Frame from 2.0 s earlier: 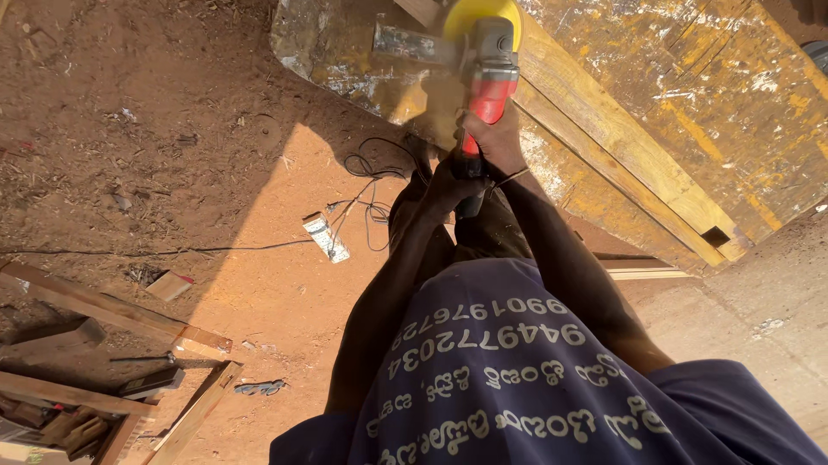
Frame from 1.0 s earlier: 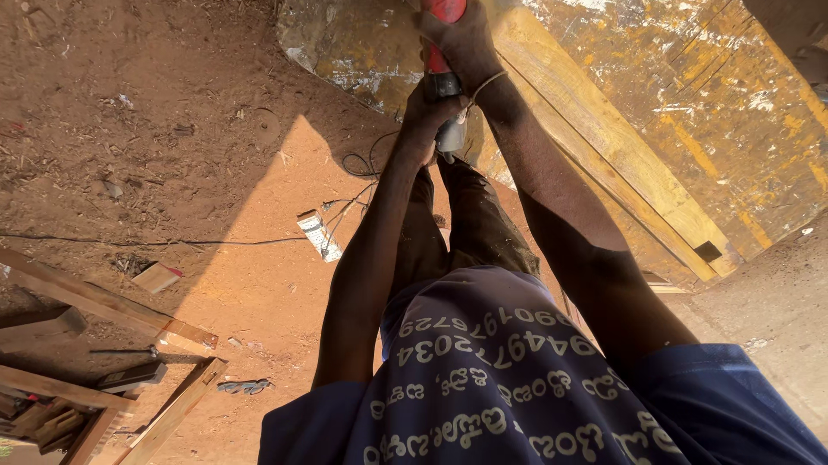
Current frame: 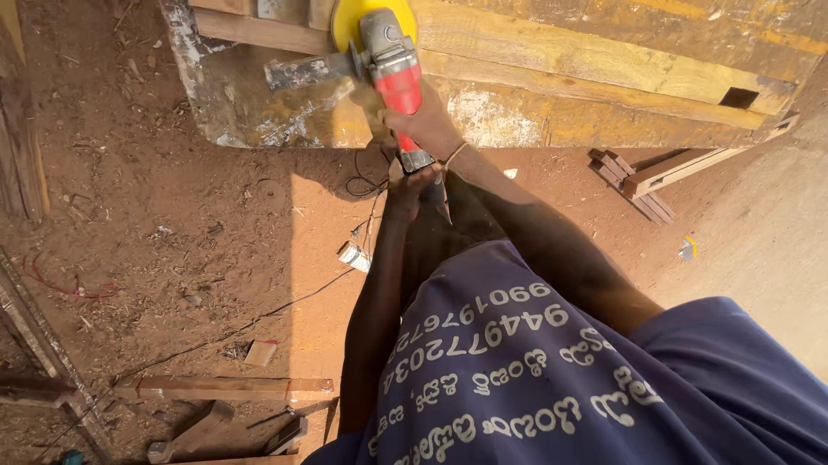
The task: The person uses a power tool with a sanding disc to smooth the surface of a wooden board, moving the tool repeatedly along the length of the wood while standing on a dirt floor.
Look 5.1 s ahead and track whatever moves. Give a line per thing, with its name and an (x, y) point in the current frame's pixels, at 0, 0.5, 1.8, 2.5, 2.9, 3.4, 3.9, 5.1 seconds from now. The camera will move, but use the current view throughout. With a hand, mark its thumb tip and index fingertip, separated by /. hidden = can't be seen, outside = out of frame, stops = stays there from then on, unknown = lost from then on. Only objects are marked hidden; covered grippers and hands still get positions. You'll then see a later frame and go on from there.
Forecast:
red angle grinder with yellow sanding disc: (399, 83) (529, 77) (772, 132) (603, 62) (658, 66) outside (670, 81) outside
left hand: (435, 160)/(427, 143) (502, 169)/(496, 151) (706, 195)/(694, 177) (577, 155)/(571, 141) (599, 155)/(592, 129) (400, 66)/(386, 52) (606, 149)/(611, 128) (618, 91)/(609, 71)
right hand: (383, 115)/(390, 85) (508, 98)/(508, 88) (763, 135)/(752, 132) (589, 92)/(589, 77) (630, 79)/(621, 75) outside (651, 86)/(647, 85) outside

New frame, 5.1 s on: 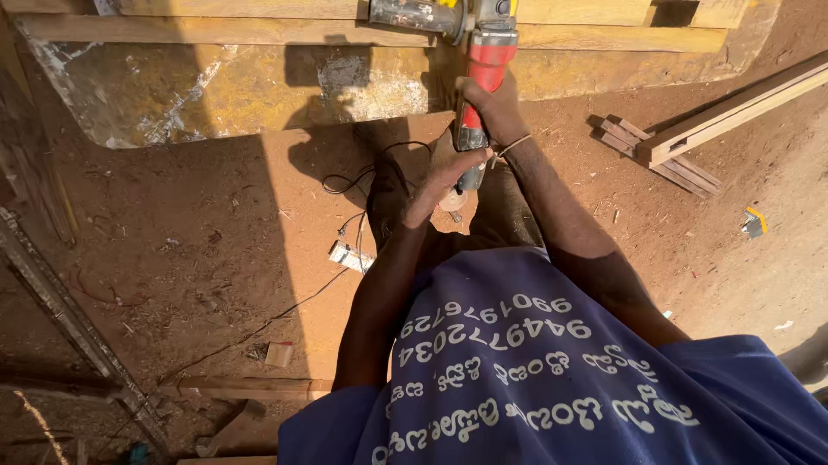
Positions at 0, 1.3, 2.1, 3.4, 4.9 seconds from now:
red angle grinder with yellow sanding disc: (489, 57) (651, 120) (393, 135) (273, 144) (569, 134)
left hand: (489, 152)/(482, 133) (615, 197)/(607, 180) (443, 206)/(435, 193) (345, 198)/(339, 189) (542, 209)/(536, 193)
right hand: (463, 83)/(465, 72) (630, 129)/(626, 127) (385, 171)/(386, 145) (268, 185)/(263, 163) (535, 154)/(539, 148)

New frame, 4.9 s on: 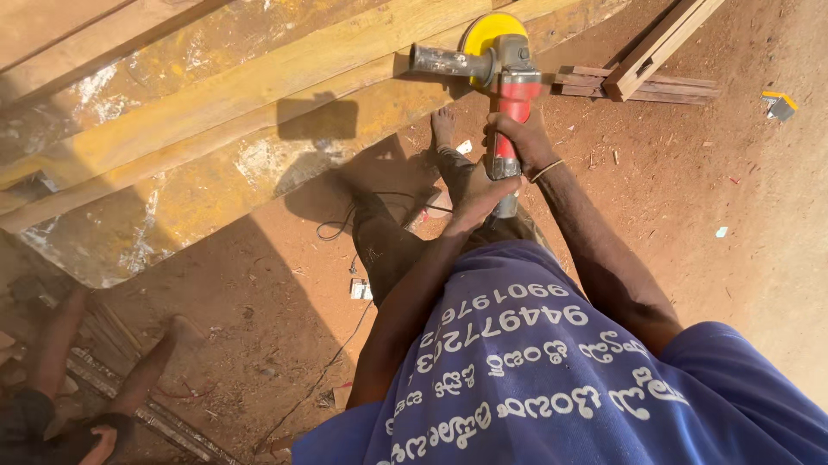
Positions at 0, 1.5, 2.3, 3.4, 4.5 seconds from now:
red angle grinder with yellow sanding disc: (516, 96) (170, 228) (225, 220) (564, 246) (572, 196)
yellowish wooden beam with mortise holes: (278, 88) (278, 88) (278, 88) (367, 28) outside
left hand: (516, 180)/(507, 165) (132, 276)/(111, 264) (278, 285)/(239, 277) (292, 131)/(250, 54) (259, 17)/outside
right hand: (488, 128)/(493, 120) (172, 215)/(157, 222) (206, 256)/(202, 237) (557, 244)/(533, 233) (571, 197)/(556, 184)

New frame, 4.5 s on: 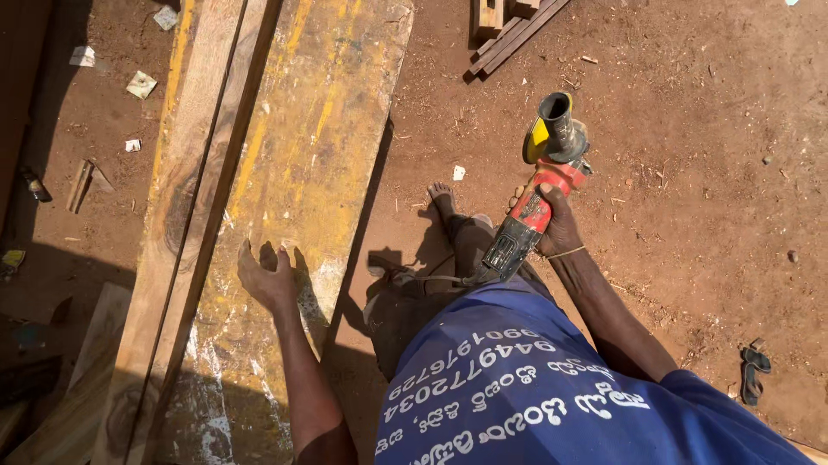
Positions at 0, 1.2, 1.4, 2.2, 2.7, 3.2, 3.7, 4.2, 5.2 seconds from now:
red angle grinder with yellow sanding disc: (550, 183) (404, 183) (394, 185) (364, 334) (383, 412) (370, 280) (369, 456) (372, 363) (380, 416)
long brown wooden beam with dark knots: (192, 187) (303, 258) (310, 274) (334, 276) stops
left hand: (283, 251)/(245, 242) (324, 284)/(280, 282) (354, 293)/(298, 291) (440, 331)/(425, 323) (437, 385)/(434, 377) (441, 287)/(427, 278) (411, 433)/(405, 426) (444, 350)/(432, 340) (445, 404)/(428, 394)
right hand: (548, 186)/(533, 183) (401, 198)/(401, 198) (390, 198)/(393, 198) (374, 367)/(372, 355) (400, 437)/(380, 421) (381, 312)/(380, 300) outside/(370, 453) (386, 403)/(388, 389) (396, 452)/(396, 431)

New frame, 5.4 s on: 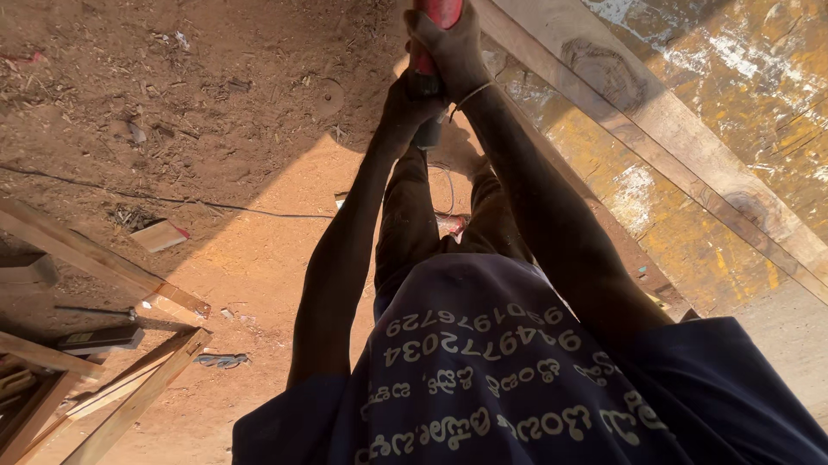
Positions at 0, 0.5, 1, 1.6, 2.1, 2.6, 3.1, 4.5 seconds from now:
red angle grinder with yellow sanding disc: (437, 15) (562, 123) (462, 88) (693, 181) (551, 109) (717, 191) (517, 98) (682, 125)
left hand: (443, 110)/(436, 88) (528, 201)/(522, 163) (479, 175)/(471, 157) (631, 235)/(631, 217) (540, 188)/(534, 166) (646, 241)/(642, 217) (518, 183)/(513, 170) (625, 197)/(617, 192)
right hand: (413, 20)/(423, 14) (533, 137)/(532, 130) (454, 128)/(480, 81) (676, 183)/(670, 176) (542, 133)/(561, 105) (694, 193)/(687, 185) (506, 124)/(530, 87) (659, 139)/(657, 133)

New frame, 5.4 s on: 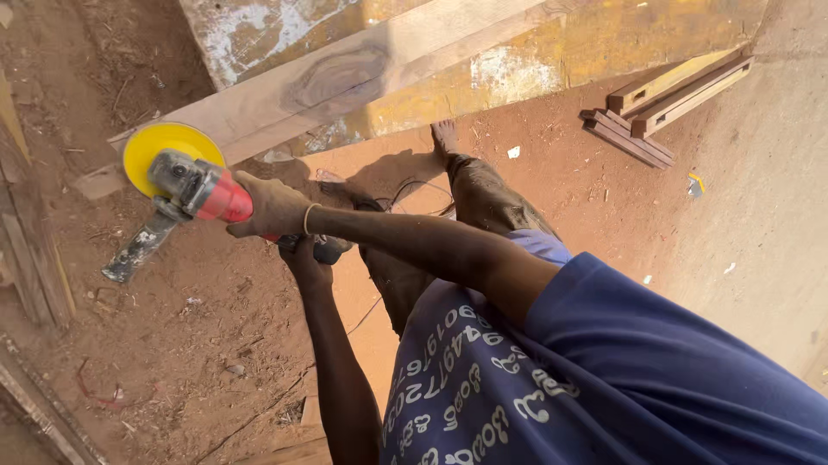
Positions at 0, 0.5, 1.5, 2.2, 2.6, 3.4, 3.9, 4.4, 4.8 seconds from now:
red angle grinder with yellow sanding disc: (222, 199) (591, 33) (530, 37) (528, 90) (561, 68) (626, 18) (574, 48) outside (549, 16)
left hand: (316, 233)/(297, 220) (577, 118)/(566, 111) (549, 111)/(542, 96) (546, 145)/(537, 135) (571, 137)/(561, 129) (621, 100)/(603, 87) (600, 112)/(589, 101) (749, 59)/(718, 52) (575, 81)/(544, 70)
right hand: (233, 232)/(234, 182) (582, 49)/(577, 37) (523, 59)/(522, 31) (527, 112)/(525, 91) (578, 85)/(568, 61) (623, 42)/(619, 32) (581, 72)/(572, 46) outside (550, 44)/(542, 21)

